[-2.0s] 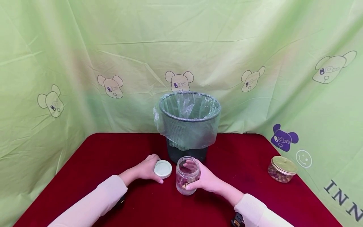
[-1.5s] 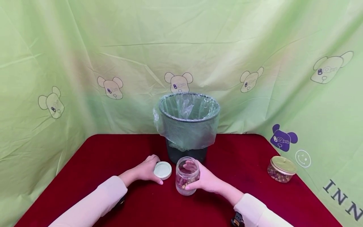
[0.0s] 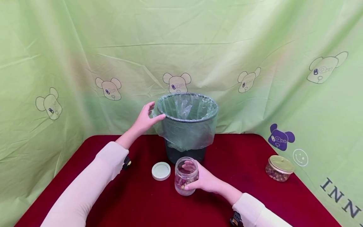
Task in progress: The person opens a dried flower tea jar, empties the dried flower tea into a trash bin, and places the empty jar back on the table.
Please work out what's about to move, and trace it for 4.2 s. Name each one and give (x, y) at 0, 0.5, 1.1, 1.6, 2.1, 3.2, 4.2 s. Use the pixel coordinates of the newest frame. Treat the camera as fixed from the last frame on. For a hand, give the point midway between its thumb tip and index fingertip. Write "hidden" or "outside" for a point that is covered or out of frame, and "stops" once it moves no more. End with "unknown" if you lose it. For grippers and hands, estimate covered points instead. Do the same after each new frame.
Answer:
clear glass jar: (186, 177) (186, 176) (186, 177) (188, 177) (196, 170) (227, 132) (229, 96)
right hand: (188, 175) (188, 175) (188, 176) (190, 175) (198, 168) (228, 129) (233, 93)

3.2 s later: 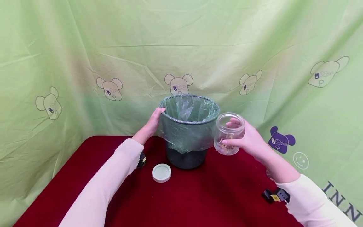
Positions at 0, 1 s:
clear glass jar: (229, 134) (231, 98)
right hand: (230, 131) (235, 95)

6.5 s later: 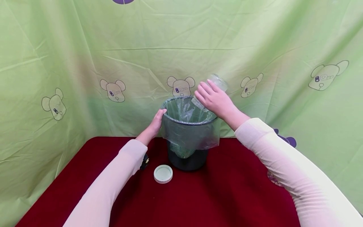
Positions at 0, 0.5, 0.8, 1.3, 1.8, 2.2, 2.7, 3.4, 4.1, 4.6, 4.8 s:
clear glass jar: (209, 93) (207, 93) (207, 93) (203, 93) (202, 94) (201, 97) (202, 97) (206, 95) (213, 87) (222, 85) (224, 87)
right hand: (205, 94) (202, 96) (201, 97) (200, 101) (198, 103) (200, 105) (200, 106) (203, 103) (210, 90) (223, 85) (227, 85)

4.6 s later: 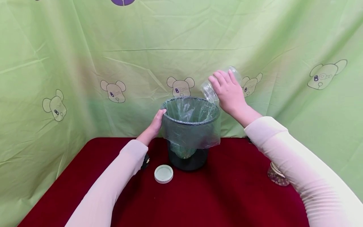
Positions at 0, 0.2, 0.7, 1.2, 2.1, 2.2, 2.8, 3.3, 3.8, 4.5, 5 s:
clear glass jar: (221, 85) (224, 87) (229, 90) (235, 101) (234, 123) (235, 125) (232, 139) (231, 146) (231, 150) (228, 152) (228, 152)
right hand: (222, 85) (227, 85) (232, 90) (239, 99) (237, 120) (237, 123) (234, 137) (232, 144) (233, 147) (230, 150) (230, 150)

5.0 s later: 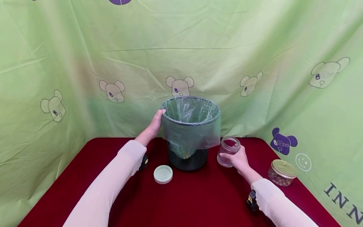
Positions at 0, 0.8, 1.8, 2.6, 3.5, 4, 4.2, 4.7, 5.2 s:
gold-lidded jar of dried flower tea: (282, 173) (282, 173) (282, 173) (282, 173) (281, 172) (281, 172) (281, 172) (274, 171) (262, 168)
right hand: (230, 150) (239, 146) (273, 140) (291, 162) (283, 173) (281, 175) (281, 175) (275, 174) (264, 171)

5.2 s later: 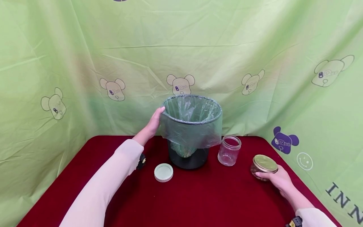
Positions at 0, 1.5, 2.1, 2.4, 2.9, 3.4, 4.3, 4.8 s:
gold-lidded jar of dried flower tea: (264, 168) (223, 172) (209, 178) (202, 181) (192, 186) (185, 189) (183, 191) (182, 191)
left hand: (168, 108) (159, 119) (162, 138) (168, 148) (182, 170) (186, 185) (186, 192) (186, 192)
right hand: (265, 171) (227, 175) (214, 180) (206, 184) (196, 189) (189, 193) (186, 196) (186, 196)

